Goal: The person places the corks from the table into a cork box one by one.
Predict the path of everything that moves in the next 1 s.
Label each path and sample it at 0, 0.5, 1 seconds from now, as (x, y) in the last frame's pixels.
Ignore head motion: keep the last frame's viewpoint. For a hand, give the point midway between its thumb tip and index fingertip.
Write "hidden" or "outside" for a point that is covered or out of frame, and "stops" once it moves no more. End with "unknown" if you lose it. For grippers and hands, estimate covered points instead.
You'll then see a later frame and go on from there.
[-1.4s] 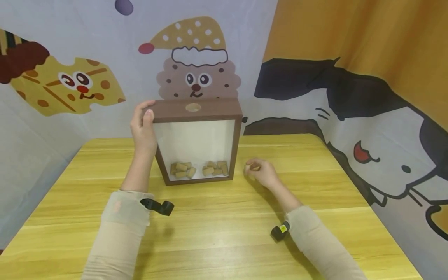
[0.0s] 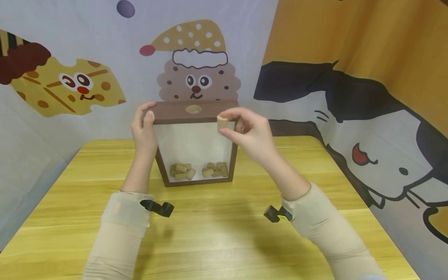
tan cylindrical cork: (223, 122) (202, 100) (196, 98)
right hand: (222, 124) (201, 100) (194, 96)

